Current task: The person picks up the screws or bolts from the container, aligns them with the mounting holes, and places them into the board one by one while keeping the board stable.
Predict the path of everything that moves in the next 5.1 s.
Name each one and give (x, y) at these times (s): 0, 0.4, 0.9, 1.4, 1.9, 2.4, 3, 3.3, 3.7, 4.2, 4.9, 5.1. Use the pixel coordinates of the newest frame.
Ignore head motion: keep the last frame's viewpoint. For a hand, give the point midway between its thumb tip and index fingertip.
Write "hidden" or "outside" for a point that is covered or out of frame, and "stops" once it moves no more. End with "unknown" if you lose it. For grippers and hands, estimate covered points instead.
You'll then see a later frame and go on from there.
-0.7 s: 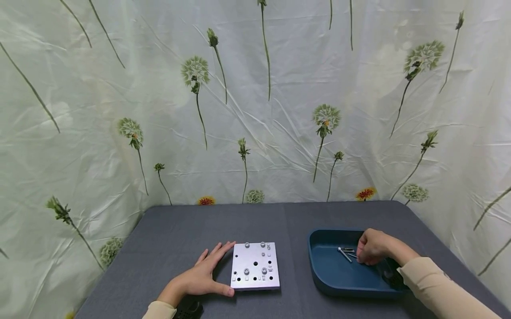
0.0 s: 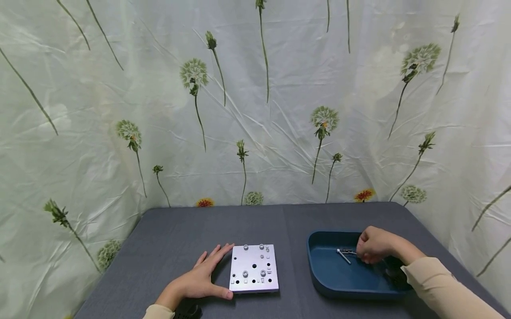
small silver screw: (351, 253) (350, 245) (336, 232) (304, 226) (282, 233) (270, 245) (269, 259) (268, 259) stops
right hand: (359, 256) (357, 247) (339, 232) (307, 226) (284, 229) (269, 241) (267, 255) (266, 256) (266, 256) (267, 258) (276, 251) (281, 249)

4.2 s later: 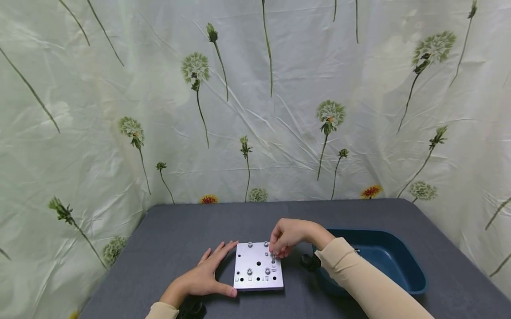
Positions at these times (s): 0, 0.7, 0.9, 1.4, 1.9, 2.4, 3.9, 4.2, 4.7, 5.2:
right hand: (271, 256) (280, 250) (285, 247) (299, 242) (309, 240) (318, 240) (357, 251) (358, 251) (358, 253) (359, 255)

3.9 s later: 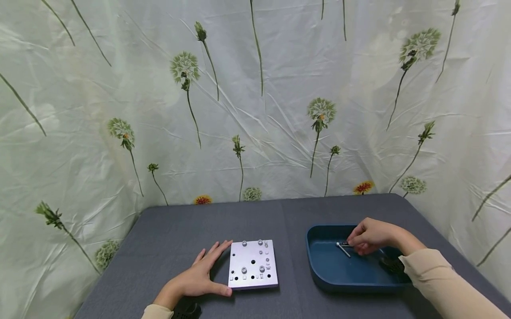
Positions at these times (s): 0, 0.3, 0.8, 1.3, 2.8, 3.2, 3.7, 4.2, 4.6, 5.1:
small silver screw: (346, 246) (346, 246) (346, 246) (347, 246) (353, 251) (353, 251) (357, 251) (355, 245) (353, 239) (341, 229)
right hand: (349, 247) (351, 247) (350, 249) (351, 251) (359, 255) (359, 255) (366, 256) (363, 248) (358, 239) (345, 229)

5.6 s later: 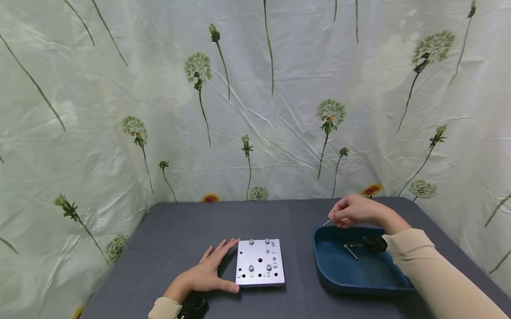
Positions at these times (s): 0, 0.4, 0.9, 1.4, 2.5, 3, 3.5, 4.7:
small silver screw: (327, 222) (314, 216) (299, 216) (285, 218) (264, 228) (254, 237) (246, 245) (241, 249)
right hand: (330, 221) (315, 214) (300, 213) (285, 215) (262, 226) (253, 233) (245, 240) (235, 245)

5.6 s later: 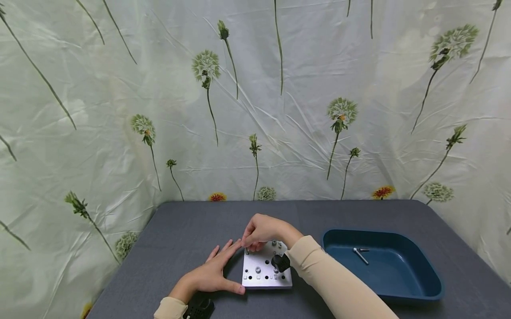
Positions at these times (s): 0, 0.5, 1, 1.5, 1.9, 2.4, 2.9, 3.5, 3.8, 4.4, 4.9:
right hand: (241, 249) (241, 250) (241, 250) (242, 250) (246, 249) (255, 246) (266, 240) (286, 235) (298, 233) (322, 234) (346, 236)

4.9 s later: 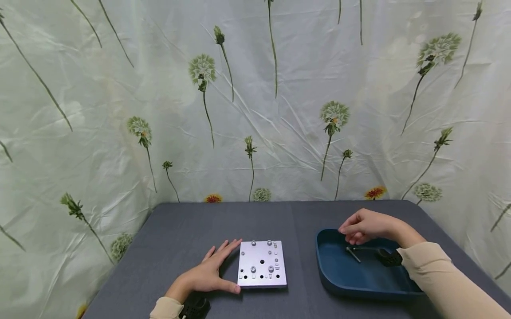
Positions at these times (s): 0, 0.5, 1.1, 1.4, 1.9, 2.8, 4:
small silver screw: (355, 248) hidden hidden hidden hidden (369, 258) (367, 258)
right hand: (339, 235) (350, 249) (353, 255) (356, 256) (364, 260) (370, 260) (371, 262)

